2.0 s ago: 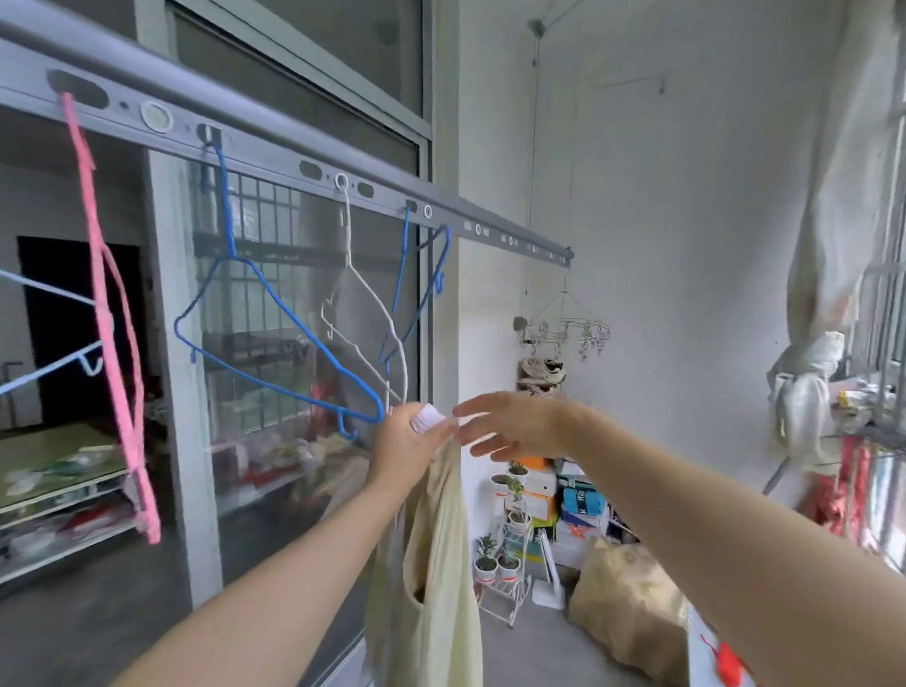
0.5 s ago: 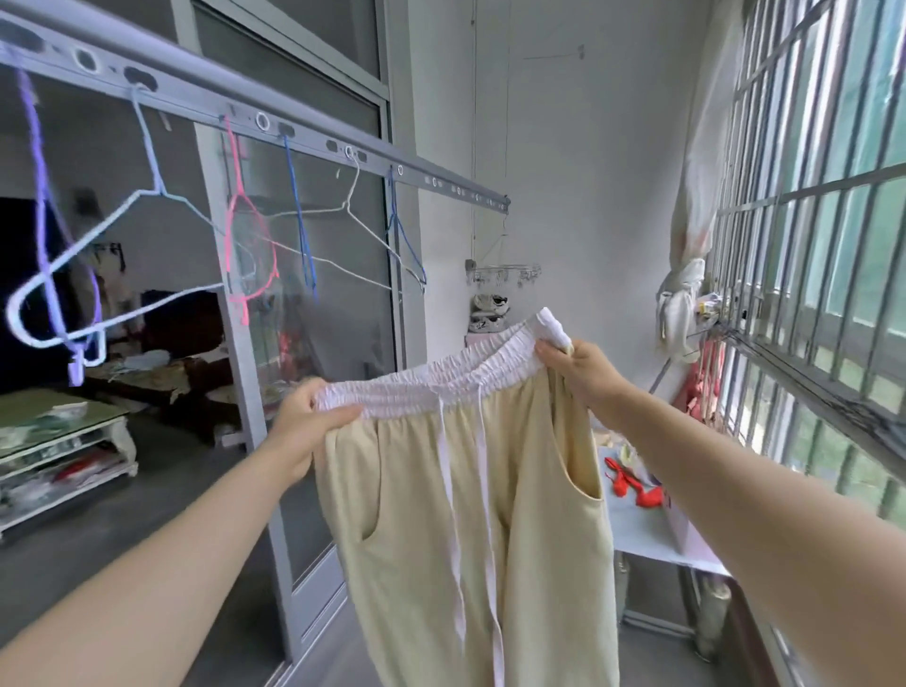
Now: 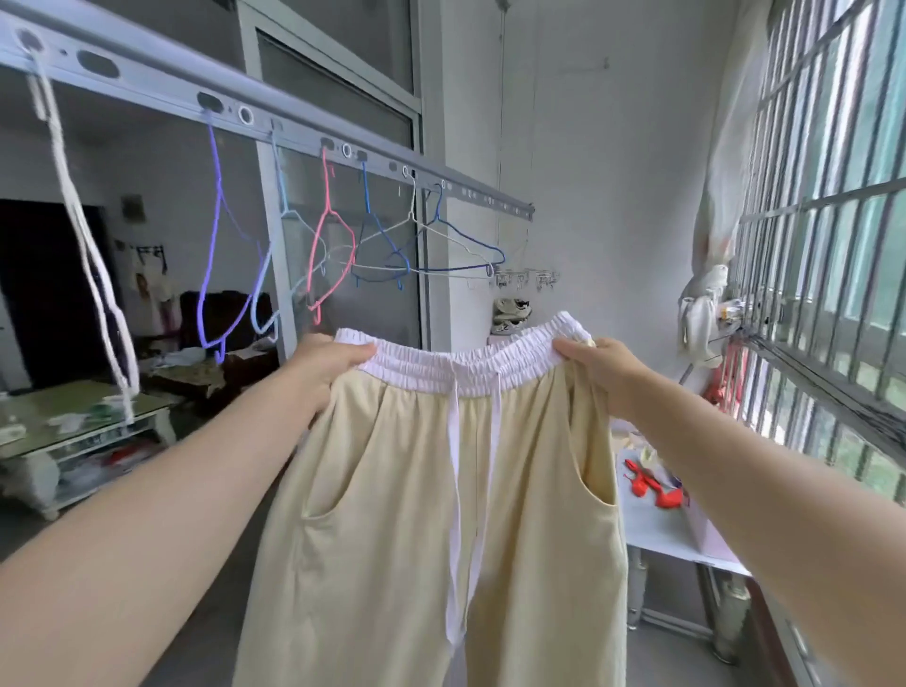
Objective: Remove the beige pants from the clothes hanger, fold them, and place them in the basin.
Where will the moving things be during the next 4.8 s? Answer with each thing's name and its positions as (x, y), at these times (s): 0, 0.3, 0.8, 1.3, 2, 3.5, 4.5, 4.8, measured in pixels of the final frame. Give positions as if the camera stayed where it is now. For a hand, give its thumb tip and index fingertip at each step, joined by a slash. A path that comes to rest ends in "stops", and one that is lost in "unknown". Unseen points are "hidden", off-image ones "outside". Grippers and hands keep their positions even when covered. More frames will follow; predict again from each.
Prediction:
beige pants with white waistband: (446, 517) (477, 524) (517, 537) (526, 524) (491, 520) (512, 666) (497, 654) (497, 657)
left hand: (378, 349)/(361, 348) (374, 364)/(373, 371) (455, 368)/(455, 371) (547, 380)/(502, 344) (443, 364)/(448, 329) (460, 501)/(468, 498) (456, 465)/(468, 460) (459, 472)/(470, 468)
right hand: (547, 344)/(556, 359) (557, 358)/(566, 370) (525, 371)/(528, 377) (516, 358)/(531, 362) (518, 472)/(500, 453) (559, 516)/(573, 505) (567, 616)/(548, 579) (559, 600)/(541, 569)

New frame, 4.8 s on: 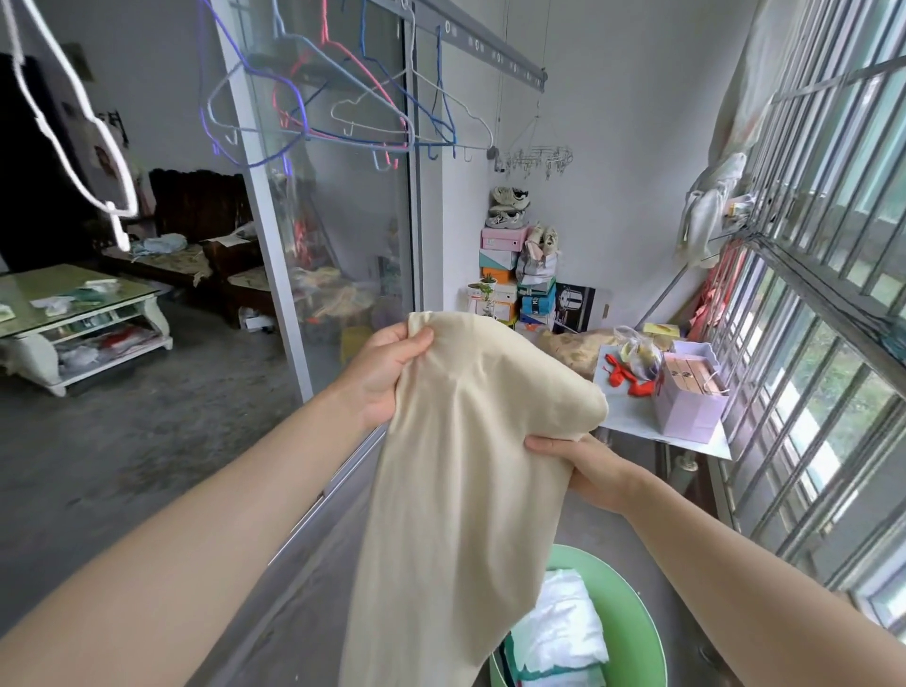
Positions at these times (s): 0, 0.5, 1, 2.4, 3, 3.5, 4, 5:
beige pants with white waistband: (464, 489) (482, 483) (479, 475) (503, 511) (476, 506) (502, 520) (498, 533) (487, 536)
left hand: (436, 332)/(447, 329) (450, 328)/(465, 325) (431, 322)/(443, 319) (439, 432)/(456, 413) (441, 426)/(442, 375) (456, 463)/(455, 406) (441, 446)/(442, 440) (416, 438)/(432, 425)
right hand: (524, 447)/(512, 425) (532, 448)/(503, 435) (511, 456)/(500, 437) (581, 380)/(552, 405) (542, 430)/(533, 423) (555, 413)/(540, 413) (551, 460)/(541, 411) (540, 455)/(532, 447)

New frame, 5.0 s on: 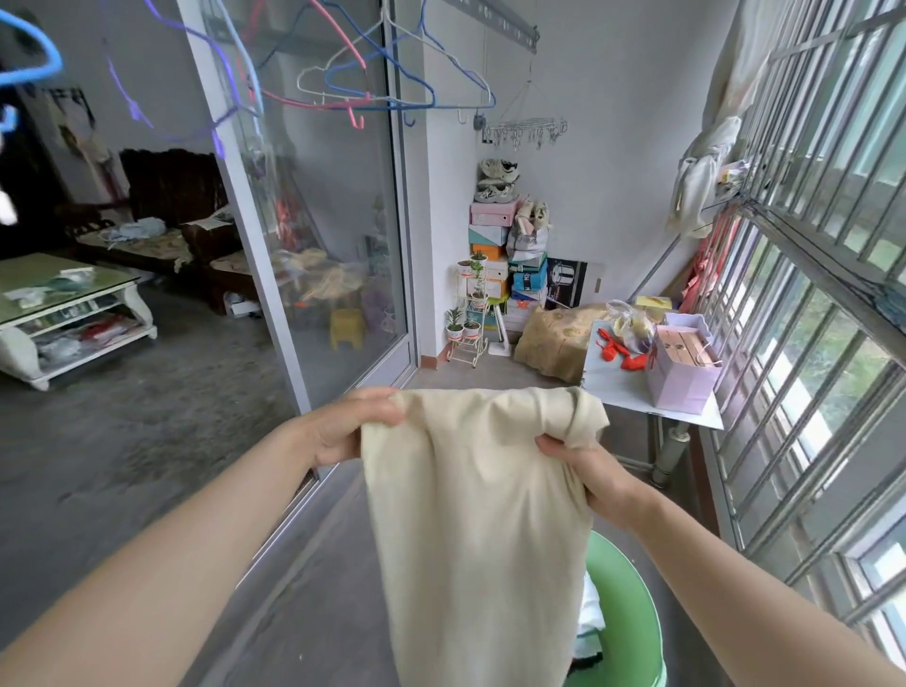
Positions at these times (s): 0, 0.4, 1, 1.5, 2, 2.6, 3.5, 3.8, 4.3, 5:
beige pants with white waistband: (481, 524) (499, 494) (518, 506) (490, 500) (483, 525) (486, 511) (520, 554) (528, 556) (491, 554) (481, 439)
left hand: (403, 426)/(421, 411) (397, 364)/(393, 362) (452, 426)/(463, 418) (448, 430)/(455, 424) (461, 475)/(468, 416) (464, 474)/(463, 413) (462, 506)/(491, 457) (479, 505)/(477, 488) (460, 518)/(471, 495) (492, 445)/(492, 441)
right hand: (534, 438)/(527, 430) (567, 403)/(535, 418) (620, 391)/(565, 413) (565, 467)/(578, 407) (580, 496)/(556, 436) (589, 499)/(566, 482) (602, 526)/(564, 507) (599, 489)/(562, 475) (573, 467)/(585, 430) (483, 539)/(507, 439)

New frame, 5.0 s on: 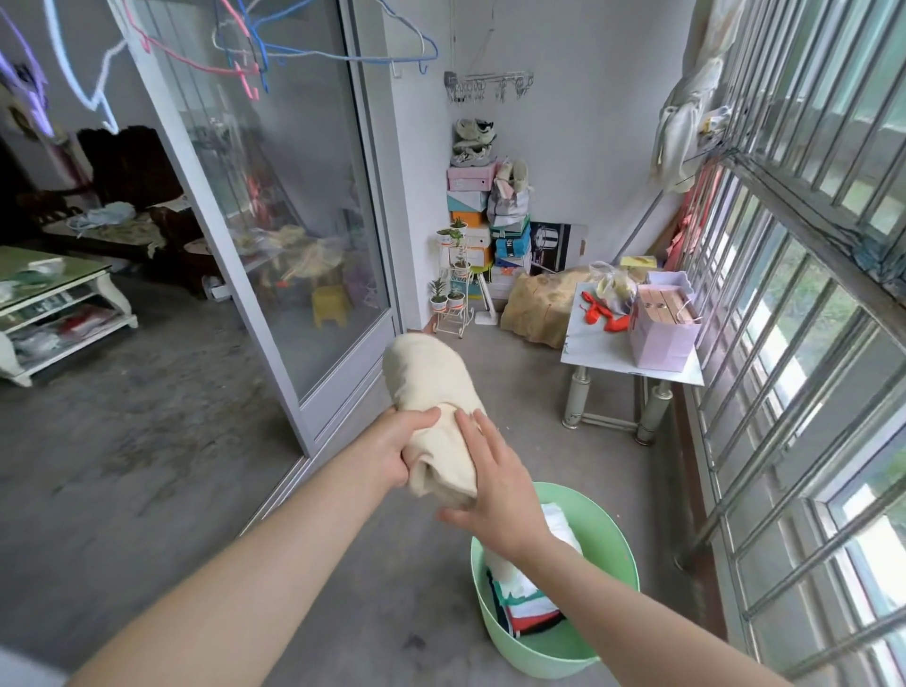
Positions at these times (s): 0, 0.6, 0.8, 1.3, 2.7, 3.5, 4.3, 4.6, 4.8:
beige pants with white waistband: (432, 411) (430, 446) (425, 467) (417, 447) (506, 434) (512, 406) (535, 374) (512, 384) (512, 400)
left hand: (444, 417)/(445, 412) (427, 397)/(447, 424) (398, 435)/(409, 439) (414, 427)/(423, 431) (469, 391)/(496, 389) (406, 386)/(433, 408) (463, 382)/(492, 367) (413, 390)/(438, 388) (387, 359)/(448, 385)
right hand: (436, 510)/(458, 410) (465, 463)/(430, 436) (448, 474)/(416, 466) (443, 515)/(414, 461) (596, 413)/(543, 411) (561, 415)/(537, 390) (598, 375)/(565, 353) (618, 381)/(563, 366) (621, 398)/(568, 378)

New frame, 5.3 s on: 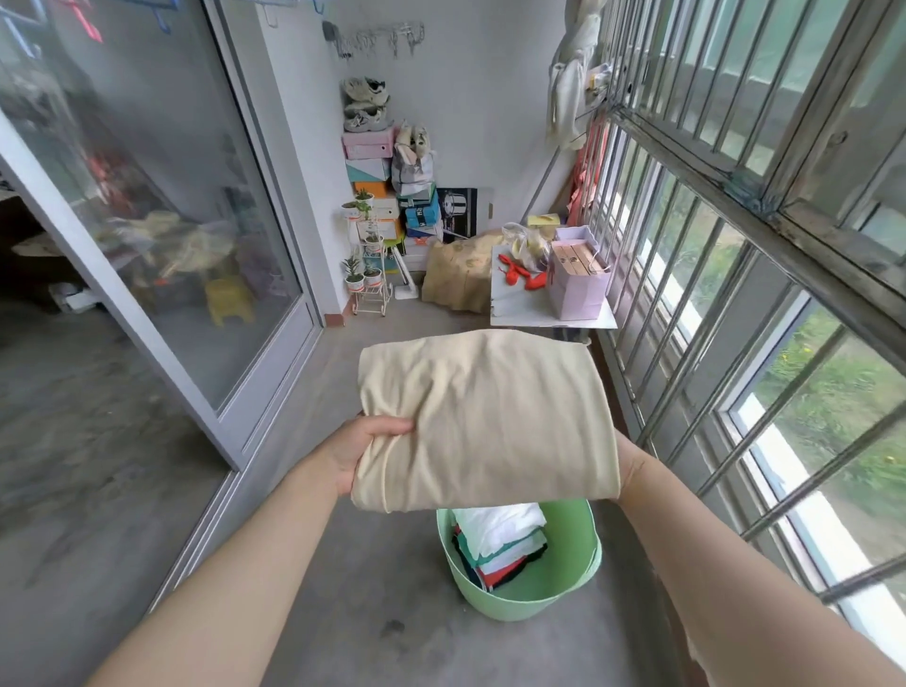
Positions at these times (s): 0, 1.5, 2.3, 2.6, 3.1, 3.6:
beige pants with white waistband: (486, 421) (507, 472) (499, 487) (500, 499) (496, 491) (499, 498)
left hand: (415, 432)/(429, 419) (469, 464)/(469, 474) (455, 482)/(456, 504) (454, 492)/(459, 510) (470, 501)/(448, 496) (494, 523)/(485, 489)
right hand: (576, 426)/(536, 425) (550, 451)/(549, 464) (529, 460)/(531, 473) (532, 467)/(536, 485) (525, 496)/(507, 476) (510, 504)/(500, 483)

